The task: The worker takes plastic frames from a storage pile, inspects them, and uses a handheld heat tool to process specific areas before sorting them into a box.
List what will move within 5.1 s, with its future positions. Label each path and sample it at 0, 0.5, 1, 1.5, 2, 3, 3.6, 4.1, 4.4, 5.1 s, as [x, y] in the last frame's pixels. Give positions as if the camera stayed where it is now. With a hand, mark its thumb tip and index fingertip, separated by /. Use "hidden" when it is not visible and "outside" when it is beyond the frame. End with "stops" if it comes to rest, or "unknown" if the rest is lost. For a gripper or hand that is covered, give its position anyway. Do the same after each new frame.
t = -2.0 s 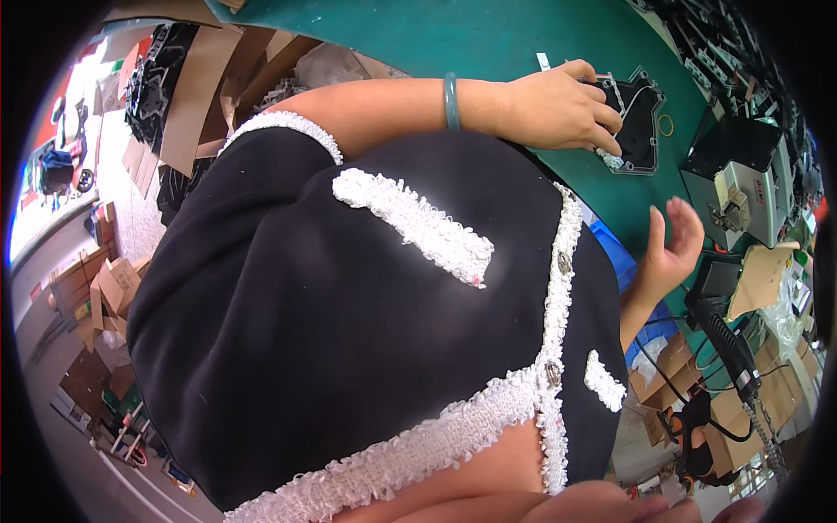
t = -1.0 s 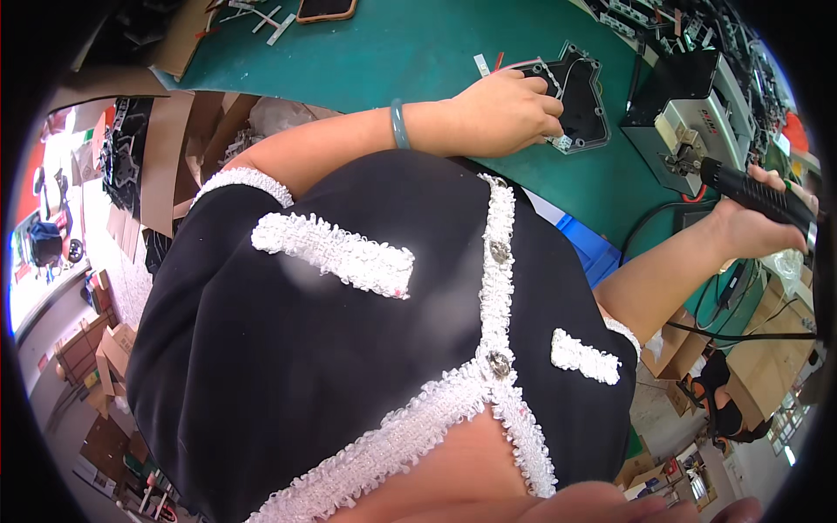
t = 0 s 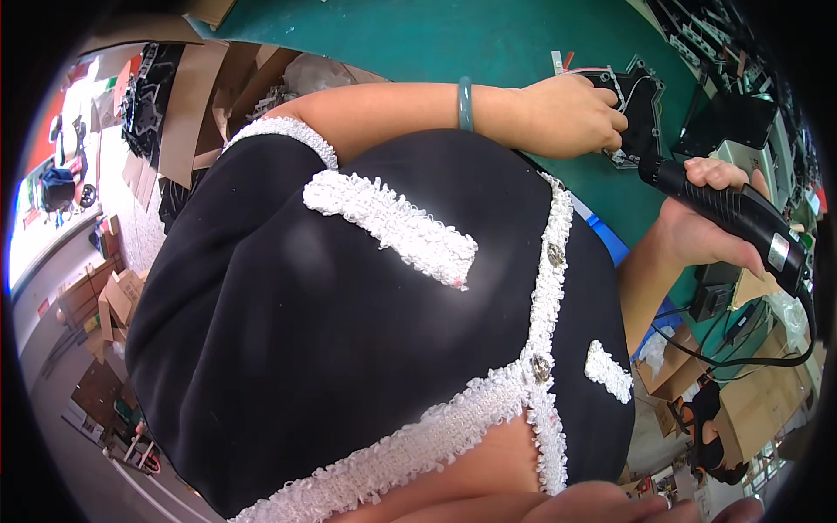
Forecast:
black electric screwdriver: [726, 212] [720, 175] [776, 281] [752, 254] [709, 167] [740, 235] [730, 258] [726, 357] stops
black plastic frame with wired strips: [632, 112] [632, 111] [631, 117] [636, 108] [631, 104] [624, 115] [623, 111] [626, 117] [617, 118] [625, 132]
left hand: [595, 148]/[606, 145] [591, 149]/[606, 146] [584, 140]/[622, 138] [587, 134]/[624, 121] [590, 136]/[619, 121] [630, 91]/[640, 77] [601, 64]/[607, 64] [625, 78]/[628, 79] [632, 83]/[636, 87] [606, 142]/[610, 122]
right hand: [753, 301]/[752, 169] [742, 289]/[732, 145] [774, 370]/[801, 272] [771, 346]/[782, 234] [754, 271]/[741, 133] [766, 313]/[769, 199] [744, 299]/[749, 207] [658, 229]/[658, 219] [629, 115]/[634, 104] [652, 120]/[644, 91]

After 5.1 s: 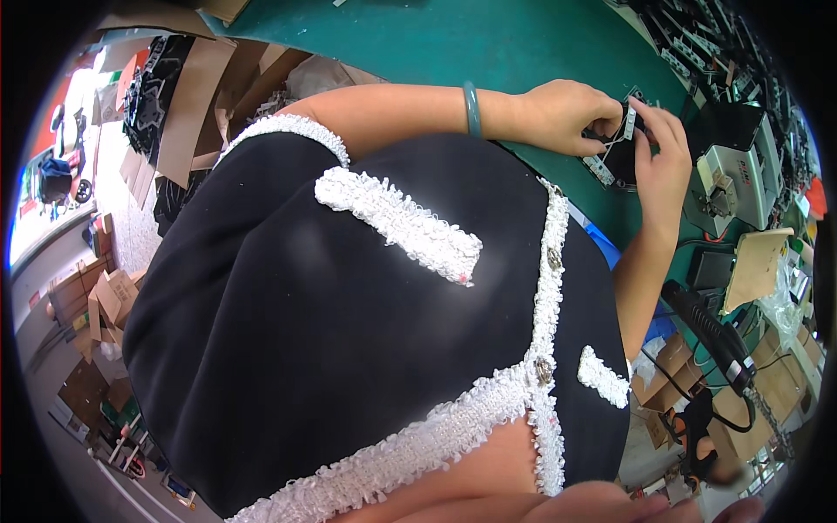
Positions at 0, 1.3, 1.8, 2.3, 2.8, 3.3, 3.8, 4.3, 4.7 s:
black electric screwdriver: [711, 336] [711, 336] [711, 336] [711, 336] [711, 336] [711, 336] [711, 336] [711, 336] [778, 286]
black plastic frame with wired strips: [617, 141] [624, 134] [620, 135] [608, 139] [623, 124] stops
left hand: [599, 151]/[603, 132] [618, 154]/[620, 150] [610, 157]/[622, 153] [596, 161]/[606, 158] [614, 150]/[628, 147] [608, 150]/[619, 148] [608, 150]/[616, 149] stops
right hand: [643, 130]/[636, 102] [623, 169]/[631, 162] [664, 231]/[675, 233] [714, 318]/[725, 344] [594, 166]/[599, 161] [594, 164]/[600, 160] [595, 165]/[601, 159] [725, 353]/[745, 354] [792, 342]/[807, 309]

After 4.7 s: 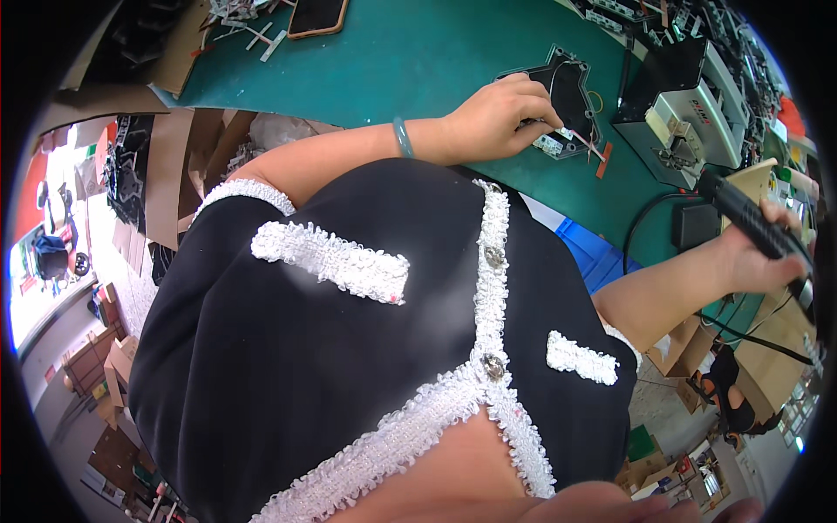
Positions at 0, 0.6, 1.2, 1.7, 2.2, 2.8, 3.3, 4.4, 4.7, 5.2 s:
black electric screwdriver: [752, 222] [741, 192] [688, 192] [691, 202] [706, 208] [688, 194] [663, 204] [683, 185] [677, 189] [666, 181]
black plastic frame with wired strips: [561, 105] [562, 104] [561, 103] [557, 103] [554, 104] [565, 122] [571, 138] [543, 110] stops
left hand: [545, 129]/[553, 126] [547, 127]/[556, 126] [577, 149]/[580, 119] [588, 150]/[592, 142] [578, 139]/[584, 135] [573, 137]/[568, 127] [562, 124]/[565, 119] [541, 137]/[558, 132] [531, 141]/[544, 133] [528, 139]/[539, 135]
right hand: [796, 278]/[805, 237] [789, 203]/[787, 178] [768, 291]/[763, 183] [771, 323]/[786, 222] [775, 323]/[788, 232] [777, 309]/[775, 182] [756, 291]/[742, 124] [760, 240]/[763, 168] [756, 250]/[760, 173] [750, 242]/[755, 164]

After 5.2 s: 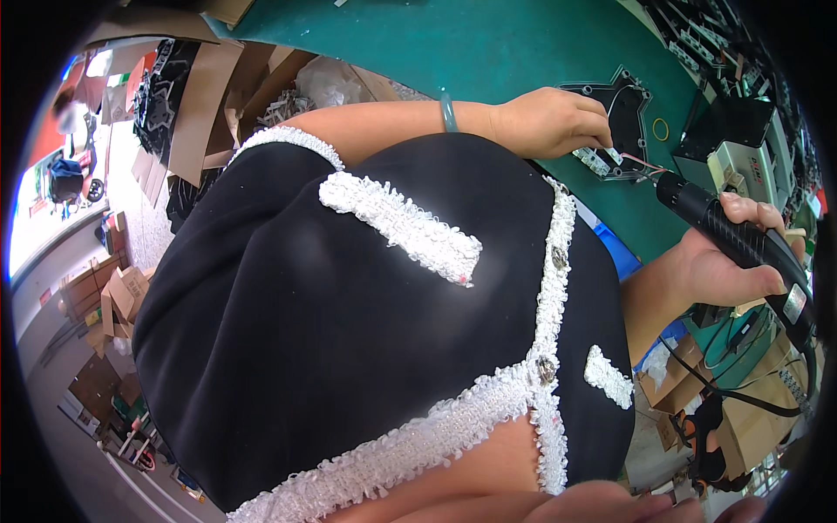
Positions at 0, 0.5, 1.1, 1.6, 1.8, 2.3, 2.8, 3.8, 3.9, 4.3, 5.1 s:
black electric screwdriver: [735, 233] [730, 218] [727, 199] [738, 235] [773, 311] [778, 245] [744, 203] [747, 224] [745, 226] [747, 204] [740, 191]
black plastic frame with wired strips: [615, 124] [615, 125] [615, 125] [620, 128] [620, 126] [641, 141] [639, 144] stops
right hand: [776, 304]/[794, 235] [774, 263]/[782, 203] [745, 199]/[758, 149] [767, 306]/[783, 218] [787, 389]/[805, 341] [814, 304]/[808, 231] [782, 304]/[778, 169] [778, 343]/[797, 217] [774, 351]/[799, 216] [781, 314]/[781, 175] [782, 288]/[769, 154]

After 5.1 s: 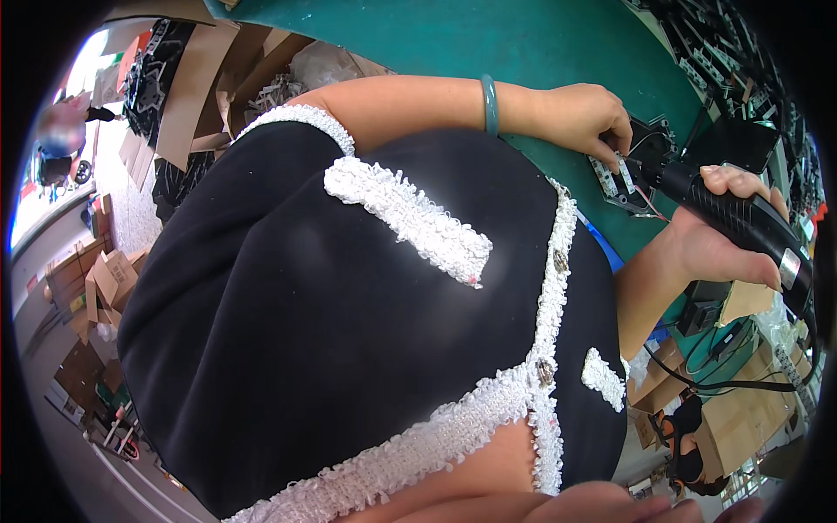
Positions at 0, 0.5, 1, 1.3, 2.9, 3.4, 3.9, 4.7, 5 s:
black electric screwdriver: [736, 216] [729, 185] [744, 270] [719, 290] [722, 338] stops
right hand: [769, 314]/[770, 187] [764, 237]/[738, 128] [768, 362]/[786, 273] [742, 325]/[747, 282] unknown

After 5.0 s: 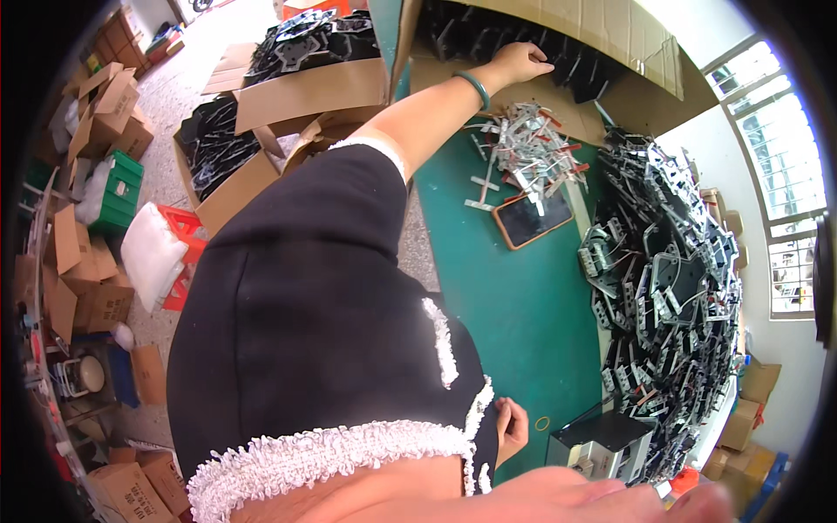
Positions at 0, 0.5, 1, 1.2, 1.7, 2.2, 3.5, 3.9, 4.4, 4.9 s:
black plastic frame: hidden hidden [583, 84] [582, 77] [548, 90] [578, 260] [544, 372] stops
white circuit strip with wires: hidden hidden hidden hidden hidden hidden hidden [558, 384] [555, 374] [599, 393]
left hand: [554, 73]/[541, 62] [604, 93]/[592, 60] [582, 72]/[579, 67] [553, 45]/[550, 48] [533, 67]/[524, 62] [567, 217]/[568, 204] [624, 202]/[627, 201] [553, 383]/[559, 373] [550, 363]/[559, 370] [591, 382]/[590, 373]
right hand: [504, 407]/[504, 402] [484, 425]/[490, 419] [482, 422]/[493, 416] [508, 404]/[513, 399] [514, 395]/[515, 391] [518, 398]/[519, 392] [533, 412]/[544, 410] [557, 390]/[574, 387] [550, 388]/[566, 388] [588, 398]/[608, 397]

